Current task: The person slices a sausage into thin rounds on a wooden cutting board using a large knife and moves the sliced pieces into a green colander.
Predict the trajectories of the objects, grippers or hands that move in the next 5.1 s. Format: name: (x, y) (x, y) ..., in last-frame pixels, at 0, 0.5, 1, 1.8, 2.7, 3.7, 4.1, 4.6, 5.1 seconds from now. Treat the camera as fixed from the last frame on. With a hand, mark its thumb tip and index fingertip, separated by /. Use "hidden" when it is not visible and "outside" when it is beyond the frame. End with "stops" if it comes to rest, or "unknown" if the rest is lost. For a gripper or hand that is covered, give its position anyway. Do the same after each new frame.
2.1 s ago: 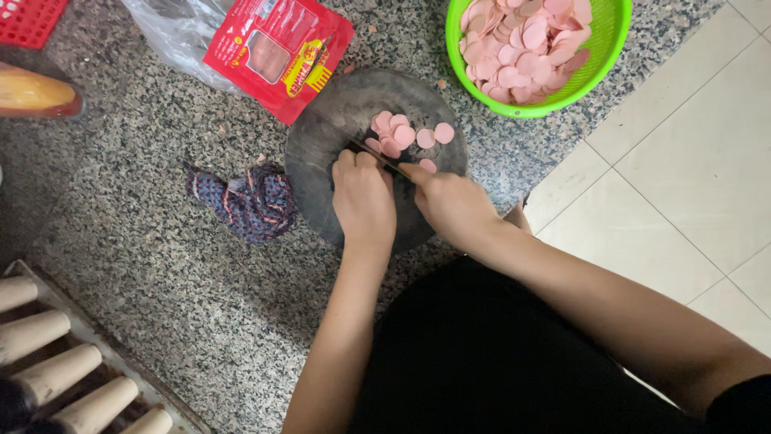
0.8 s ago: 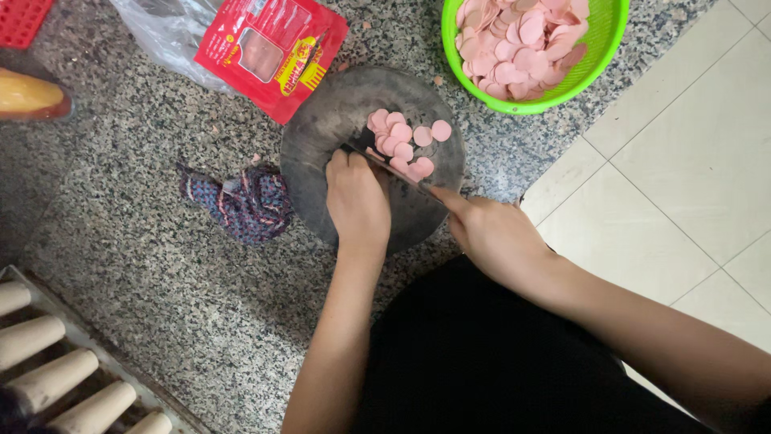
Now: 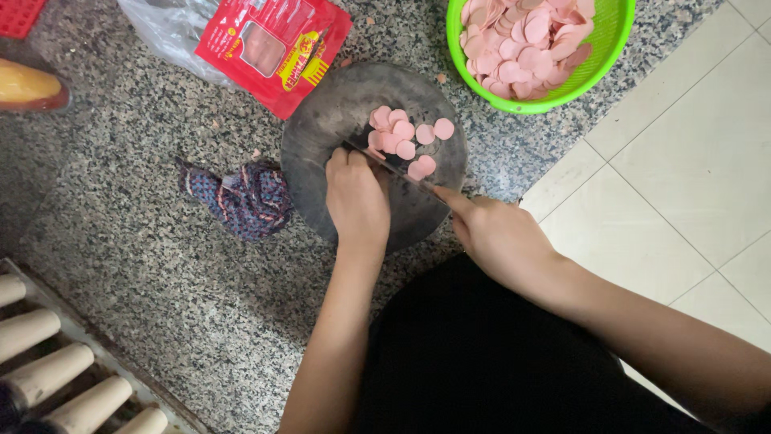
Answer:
large knife with wooden handle: (405, 176) (381, 160) (393, 169) (396, 173) (402, 179) (397, 178) (384, 171) (401, 179) (376, 163)
right hand: (456, 221)/(440, 186) (421, 193)/(407, 168) (436, 207)/(420, 175) (439, 211)/(421, 179) (452, 222)/(434, 188) (444, 220)/(426, 186) (423, 203)/(408, 175) (453, 222)/(436, 187) (414, 192)/(399, 170)

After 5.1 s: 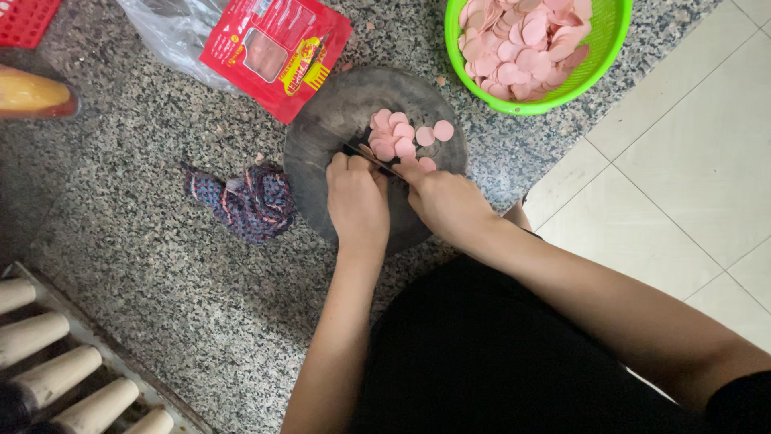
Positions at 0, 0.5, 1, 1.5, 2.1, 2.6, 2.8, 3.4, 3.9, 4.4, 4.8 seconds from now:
large knife with wooden handle: (377, 163) (398, 176) (396, 177) (384, 172) (404, 181) (384, 170) (404, 181) (375, 167) (405, 183) (375, 169) (403, 184)
right hand: (414, 191)/(400, 169) (443, 216)/(427, 184) (441, 216)/(423, 183) (422, 202)/(408, 174) (454, 220)/(437, 189) (423, 197)/(408, 174) (452, 221)/(436, 190) (413, 192)/(396, 168) (455, 222)/(436, 190) (418, 194)/(400, 169) (452, 222)/(435, 190)

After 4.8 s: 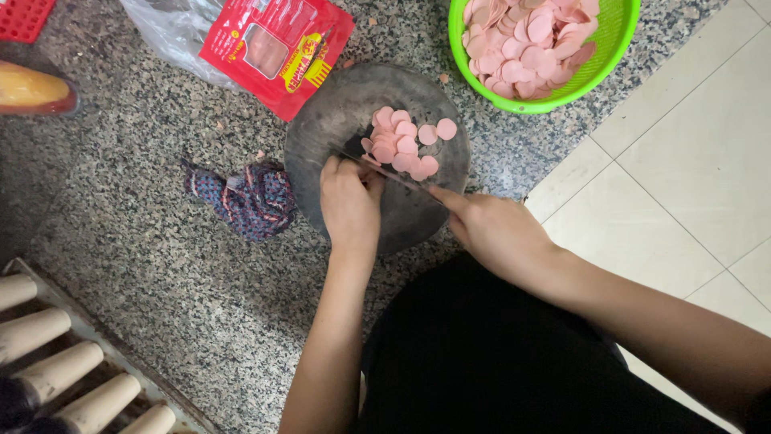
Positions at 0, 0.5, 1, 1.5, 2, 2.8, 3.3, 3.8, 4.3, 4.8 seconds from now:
large knife with wooden handle: (402, 181) (378, 168) (403, 181) (379, 164) (394, 165) (441, 134) (506, 155) (461, 154) (440, 175) (579, 76)
pink sausage piece: hidden hidden hidden hidden (345, 180) (334, 187) (326, 191) stops
pile of pink sausage slices: (396, 139) (396, 139) (396, 139) (396, 139) (396, 139) (396, 139) (396, 139) (393, 136) (393, 137) (530, 25)
left hand: (371, 173)/(366, 176) (371, 175)/(365, 177) (372, 175)/(364, 177) (370, 173)/(363, 170) (352, 192)/(344, 179) (392, 163)/(371, 145) (420, 174)/(356, 122) (407, 165)/(355, 121) (385, 142)/(359, 109) (519, 25)/outside
right hand: (451, 220)/(434, 186) (416, 191)/(401, 169) (452, 218)/(436, 186) (416, 191)/(397, 164) (444, 211)/(428, 176) (483, 191)/(478, 165) (533, 191)/(536, 208) (481, 181)/(490, 197) (463, 198)/(472, 212) (593, 140)/(592, 113)

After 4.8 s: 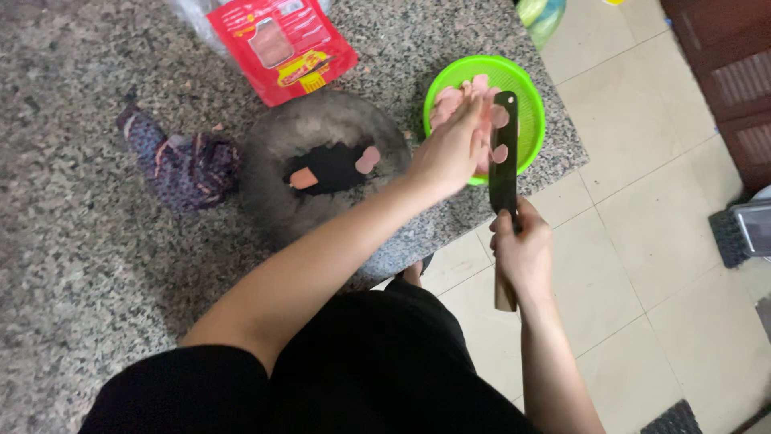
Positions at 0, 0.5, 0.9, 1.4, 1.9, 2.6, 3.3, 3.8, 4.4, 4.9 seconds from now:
large knife with wooden handle: (504, 172) (513, 187) (516, 171) (496, 166) (513, 179) (391, 148) (364, 161) (371, 167) (363, 170) (361, 168)
pink sausage piece: (304, 178) (304, 178) (304, 178) (304, 178) (304, 178) (324, 156) (324, 145) stops
pair of overlapping sausage slices: (367, 159) (367, 159) (373, 163) (379, 167) (452, 136) hidden hidden hidden hidden hidden
left hand: (482, 126)/(479, 82) (515, 165)/(512, 116) (382, 162)/(384, 127) (379, 157)/(374, 163) (448, 146)/(461, 115) (323, 169)/(315, 151) (326, 152)/(330, 148) (321, 166)/(315, 151) (257, 150)/(202, 117) (273, 180)/(270, 163)
right hand: (503, 214)/(504, 199) (514, 227)/(504, 216) (512, 213)/(506, 202) (492, 209)/(487, 197) (501, 219)/(497, 207) (397, 201)/(397, 174) (373, 212)/(376, 187) (376, 214)/(377, 189) (370, 219)/(367, 197) (366, 215)/(364, 192)

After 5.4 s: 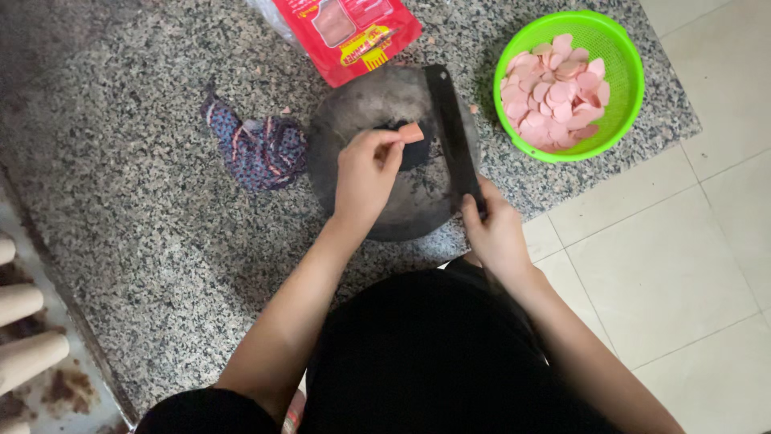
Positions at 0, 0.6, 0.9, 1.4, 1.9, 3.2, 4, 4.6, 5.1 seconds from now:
large knife with wooden handle: (455, 151) (431, 139) (442, 161) (442, 156) (427, 134) (418, 128) (437, 155) (414, 122) (451, 132)
left hand: (400, 144)/(400, 140) (412, 133)/(411, 129) (414, 126)/(416, 125) (414, 131)/(415, 127) (411, 136)/(413, 132) (411, 136)/(416, 134) (411, 132)/(410, 126) (411, 135)/(411, 129) (420, 132)/(418, 123)
right hand: (468, 199)/(468, 177) (454, 198)/(456, 163) (463, 215)/(465, 181) (465, 209)/(465, 178) (453, 190)/(451, 161) (439, 177)/(437, 150) (460, 207)/(460, 180) (432, 160)/(430, 137) (466, 185)/(463, 159)

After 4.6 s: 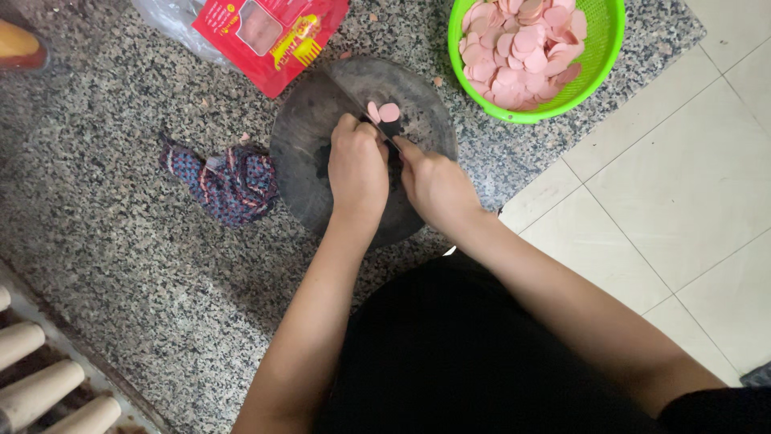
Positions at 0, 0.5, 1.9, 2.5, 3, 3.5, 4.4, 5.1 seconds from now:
large knife with wooden handle: (377, 128) (416, 135) (406, 157) (407, 157) (381, 137) (388, 147) (391, 137) (383, 142)
right hand: (407, 164)/(399, 138) (446, 189)/(436, 160) (445, 207)/(437, 174) (448, 206)/(438, 177) (422, 183)/(414, 154) (435, 198)/(422, 168) (427, 178)/(416, 154) (422, 184)/(411, 156)

